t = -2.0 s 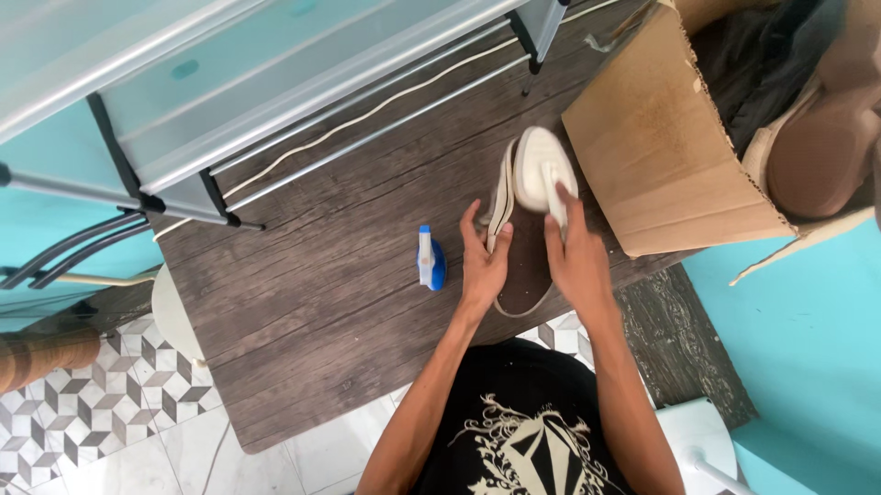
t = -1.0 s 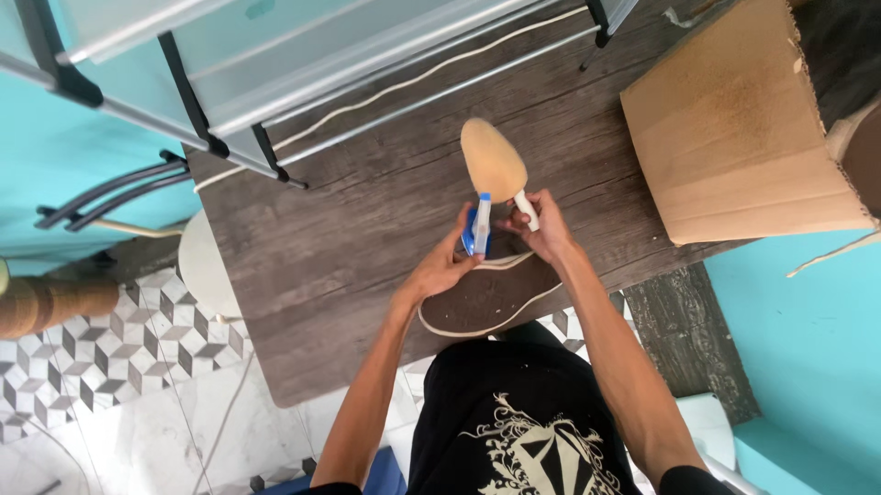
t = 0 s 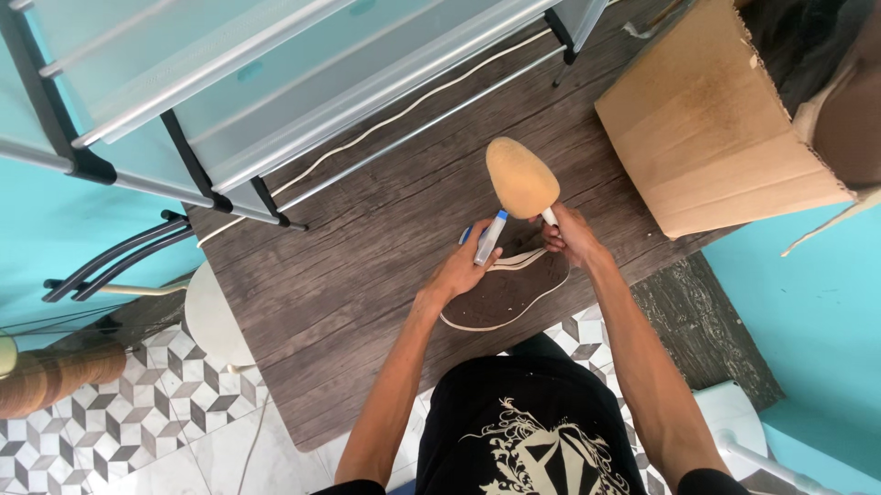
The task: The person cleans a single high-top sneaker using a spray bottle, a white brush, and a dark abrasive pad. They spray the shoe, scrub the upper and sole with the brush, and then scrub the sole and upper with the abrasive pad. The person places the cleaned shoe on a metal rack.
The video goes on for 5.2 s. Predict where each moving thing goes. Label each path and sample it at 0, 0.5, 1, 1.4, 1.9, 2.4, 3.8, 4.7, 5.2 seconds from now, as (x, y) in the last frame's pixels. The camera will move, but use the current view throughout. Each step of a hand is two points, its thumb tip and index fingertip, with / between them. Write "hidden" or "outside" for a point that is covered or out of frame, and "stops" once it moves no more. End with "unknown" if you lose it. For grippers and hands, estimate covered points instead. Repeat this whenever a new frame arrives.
gray high-top sneaker: (509, 285) (509, 285) (509, 285) (509, 285) (509, 285) (520, 279) (602, 211) (597, 209) (577, 180)
white handled sponge brush: (524, 182) (533, 185) (533, 183) (527, 185) (525, 185) (557, 183) (621, 243) (619, 188) (593, 273)
blue and white spray bottle: (483, 239) (491, 243) (490, 243) (487, 245) (485, 253) (473, 256) stops
left hand: (500, 250)/(492, 222) (511, 250)/(501, 226) (510, 247)/(499, 223) (506, 248)/(491, 224) (507, 256)/(480, 222) (498, 266)/(427, 255) (564, 226)/(555, 202) (557, 205)/(568, 193) (523, 183)/(548, 178)
right hand: (548, 200)/(535, 222) (558, 203)/(541, 227) (561, 198)/(544, 224) (557, 199)/(542, 224) (555, 198)/(540, 223) (590, 202)/(569, 229) (633, 296)/(639, 262) (631, 240)/(637, 205) (611, 333)/(610, 295)

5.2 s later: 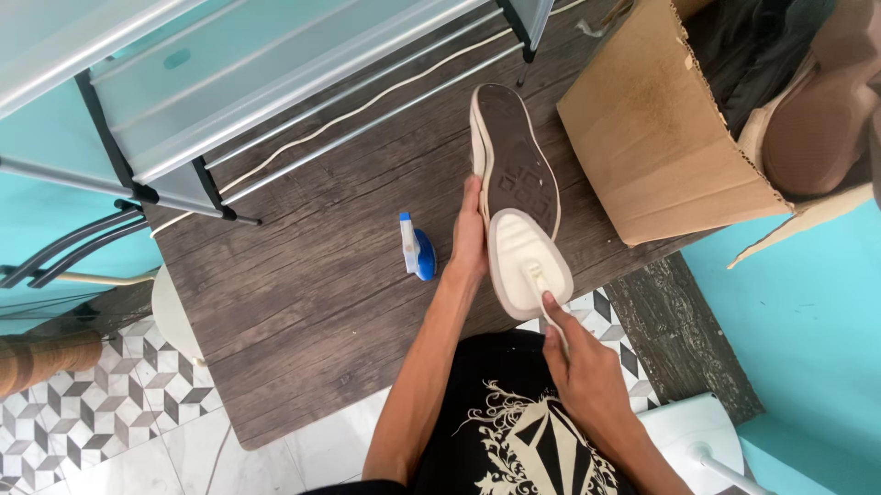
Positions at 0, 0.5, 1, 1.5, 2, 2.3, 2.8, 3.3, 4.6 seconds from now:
gray high-top sneaker: (512, 172) (502, 175) (510, 189) (517, 193) (535, 219) (522, 204) (525, 218) (524, 209) (496, 178)
white handled sponge brush: (530, 268) (526, 217) (555, 196) (545, 281) (578, 125) (548, 267) (555, 138) (569, 172) (555, 242)
left hand: (474, 178)/(501, 173) (483, 198)/(493, 185) (507, 203)/(508, 189) (488, 195)/(482, 177) (524, 233)/(517, 202) (503, 225)/(486, 193) (501, 223)/(502, 206) (527, 232)/(526, 207) (492, 184)/(502, 166)
right hand: (544, 329)/(545, 291) (539, 280)/(543, 246) (567, 255)/(573, 224) (556, 344)/(560, 316) (582, 175)/(594, 142) (556, 323)/(566, 293) (555, 192)/(570, 158) (572, 229)/(583, 197) (559, 303)/(567, 267)

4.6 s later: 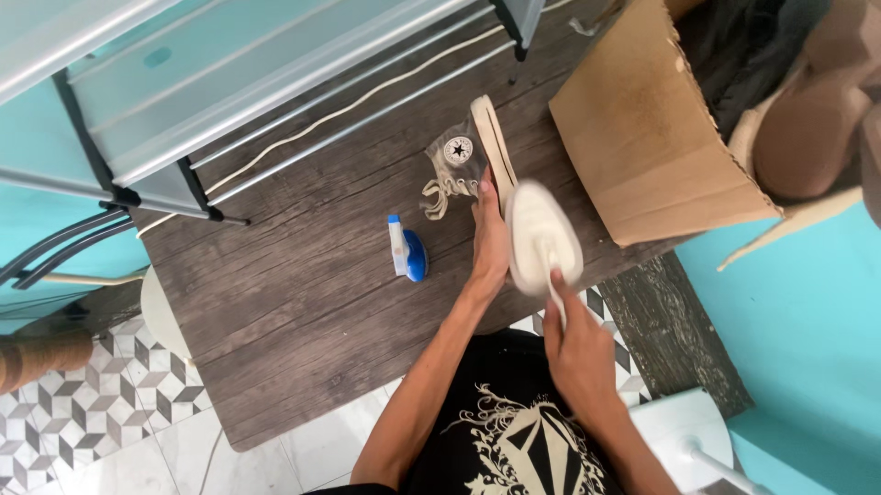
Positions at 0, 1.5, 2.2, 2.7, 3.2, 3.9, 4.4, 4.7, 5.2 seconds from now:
gray high-top sneaker: (485, 176) (518, 188) (522, 214) (510, 225) (496, 223) (472, 199) (452, 174) (455, 172) (487, 201)
white handled sponge brush: (544, 242) (606, 184) (591, 165) (579, 170) (548, 239) (530, 199) (525, 185) stops
left hand: (480, 183)/(491, 163) (495, 202)/(492, 181) (498, 219)/(502, 205) (487, 235)/(491, 214) (475, 235)/(475, 213) (469, 221)/(442, 185) (455, 197)/(416, 174) (446, 189)/(427, 171) (463, 234)/(456, 196)
right hand: (548, 304)/(556, 268) (588, 237)/(601, 215) (576, 193)/(587, 168) (567, 214)/(578, 185) (548, 279)/(554, 248) (538, 214)/(553, 197) (545, 216)/(555, 208) (510, 234)/(543, 221) (569, 262)/(587, 234)

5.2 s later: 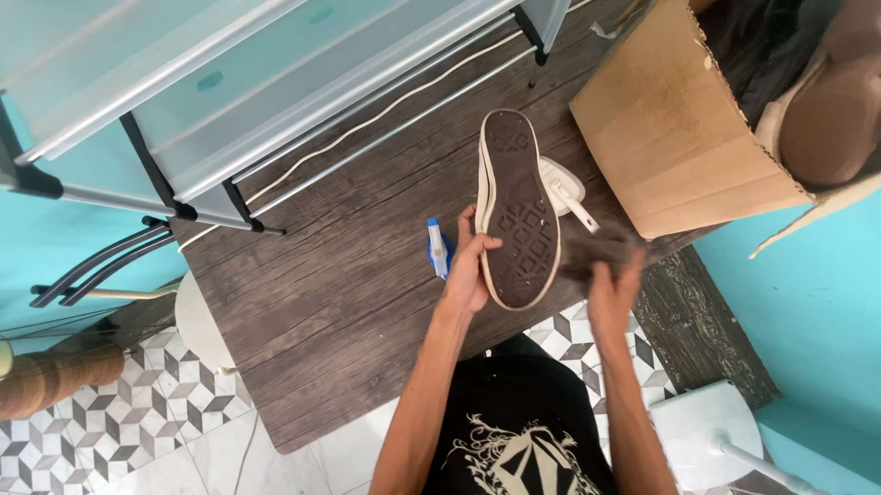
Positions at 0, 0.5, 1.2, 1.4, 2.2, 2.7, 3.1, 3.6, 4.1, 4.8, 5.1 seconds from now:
gray high-top sneaker: (516, 209) (520, 239) (522, 230) (517, 212) (509, 219) (512, 207) (517, 212) (517, 223) (509, 210) (530, 226) (514, 209)
dark abrasive pad: (596, 250) (531, 255) (523, 284) (504, 336) (527, 320) (527, 288) (558, 187) (564, 216) (560, 255) (579, 217) (555, 309)
left hand: (495, 242)/(484, 204) (489, 231)/(518, 225) (497, 226)/(501, 198) (490, 215)/(496, 186) (498, 217)/(492, 192) (503, 217)/(488, 182) (514, 235)/(485, 190) (514, 246)/(494, 200) (500, 231)/(485, 200) (515, 232)/(503, 201) (490, 213)/(487, 191)
right hand: (598, 267)/(615, 239) (520, 282)/(518, 242) (510, 281)/(524, 274) (490, 339)/(501, 326) (509, 312)/(521, 300) (513, 287)/(526, 278) (546, 185)/(562, 183) (553, 213)/(561, 207) (546, 248)/(559, 250) (569, 212)/(582, 207) (537, 300)/(551, 290)

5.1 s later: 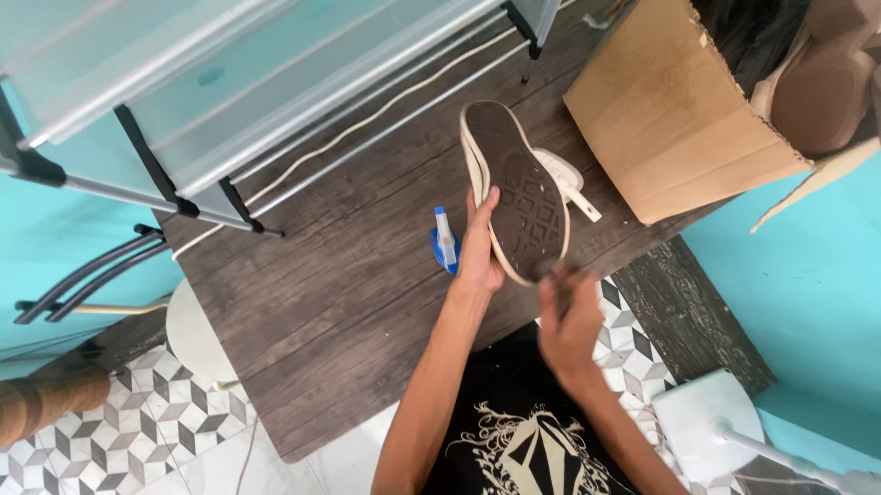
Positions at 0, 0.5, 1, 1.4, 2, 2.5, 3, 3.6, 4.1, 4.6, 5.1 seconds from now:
gray high-top sneaker: (516, 193) (538, 205) (524, 211) (524, 221) (538, 243) (544, 249) (531, 249) (551, 229) (557, 234) (546, 221) (559, 240)
dark abrasive pad: (562, 285) (534, 219) (542, 254) (546, 190) (574, 141) (549, 278) (591, 196) (601, 146) (614, 143) (569, 232) (608, 137)
left hand: (494, 195)/(489, 178) (504, 216)/(543, 211) (501, 224)/(519, 214) (521, 234)/(521, 213) (535, 281)/(521, 230) (526, 244)/(516, 224) (533, 260)/(523, 233) (548, 222)/(537, 212) (544, 214)/(533, 198) (522, 180)/(520, 185) (560, 206)/(538, 190)
right hand: (544, 276)/(557, 267) (521, 218)/(537, 215) (526, 254)/(536, 245) (530, 182)/(549, 181) (565, 139)/(581, 141) (531, 283)/(542, 271) (579, 189)/(589, 196) (586, 144)/(602, 138) (610, 137)/(615, 140) (555, 231)/(569, 231) (591, 137)/(607, 131)

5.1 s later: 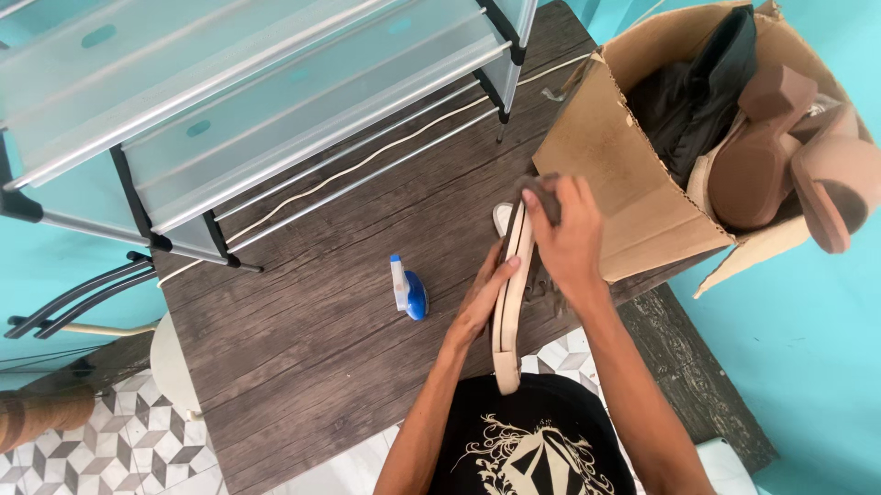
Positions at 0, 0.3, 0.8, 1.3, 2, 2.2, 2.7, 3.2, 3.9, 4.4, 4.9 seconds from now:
gray high-top sneaker: (515, 289) (511, 257) (515, 276) (523, 254) (501, 223) (503, 221) (505, 237) (533, 266) (527, 281) (511, 274) (507, 272)
dark abrasive pad: (542, 198) (511, 310) (525, 227) (535, 286) (553, 338) (559, 322) (574, 303) (534, 236) (538, 188) (514, 272) (510, 287)
left hand: (512, 257)/(501, 240) (485, 230)/(487, 221) (495, 235)/(507, 232) (510, 241)/(502, 228) (456, 214)/(506, 211) (464, 222)/(505, 215) (485, 238)/(511, 236) (495, 252)/(524, 247) (520, 276)/(507, 250) (496, 267)/(489, 245) (489, 264)/(485, 242)
right hand: (526, 197)/(542, 192) (498, 318)/(506, 307) (509, 226)/(521, 223) (521, 284)/(535, 277) (533, 330)/(554, 324) (541, 315)/(564, 309) (555, 297)/(574, 298) (516, 233)/(531, 232) (533, 186)/(550, 192) (509, 271)/(519, 263) (503, 278)/(515, 273)

